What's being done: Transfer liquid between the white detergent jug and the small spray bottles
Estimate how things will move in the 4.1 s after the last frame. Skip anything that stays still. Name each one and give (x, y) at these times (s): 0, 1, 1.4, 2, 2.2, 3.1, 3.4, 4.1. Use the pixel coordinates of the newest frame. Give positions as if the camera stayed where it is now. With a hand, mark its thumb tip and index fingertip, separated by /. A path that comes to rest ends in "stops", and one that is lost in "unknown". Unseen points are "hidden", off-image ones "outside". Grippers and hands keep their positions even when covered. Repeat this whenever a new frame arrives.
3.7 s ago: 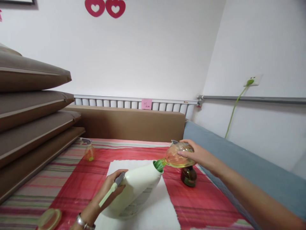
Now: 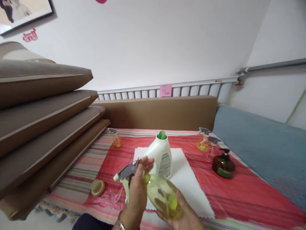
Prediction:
translucent yellow-green spray bottle: (163, 195) (161, 203) (161, 209) (160, 204) (160, 204) (159, 209) (162, 206) (160, 214)
left hand: (138, 162)/(144, 159) (141, 167)/(149, 172) (141, 168)/(149, 179) (138, 167)/(146, 173) (139, 167)/(146, 175) (139, 168)/(145, 178) (138, 169)/(145, 178) (145, 173)/(148, 185)
right hand: (178, 188)/(167, 182) (170, 210)/(163, 193) (175, 200)/(154, 213) (168, 215)/(167, 193) (168, 216)/(167, 193) (169, 212)/(161, 194) (161, 228)/(171, 191) (174, 212)/(151, 216)

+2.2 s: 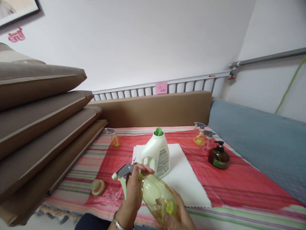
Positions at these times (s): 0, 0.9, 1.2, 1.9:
translucent yellow-green spray bottle: (159, 198) (158, 202) (160, 200) (159, 207)
left hand: (137, 164)/(144, 171) (137, 165)/(143, 175) (136, 166)/(143, 174) (142, 169)/(146, 181)
right hand: (166, 208)/(166, 187) (167, 204)/(160, 188) (160, 220)/(170, 185) (172, 204)/(151, 210)

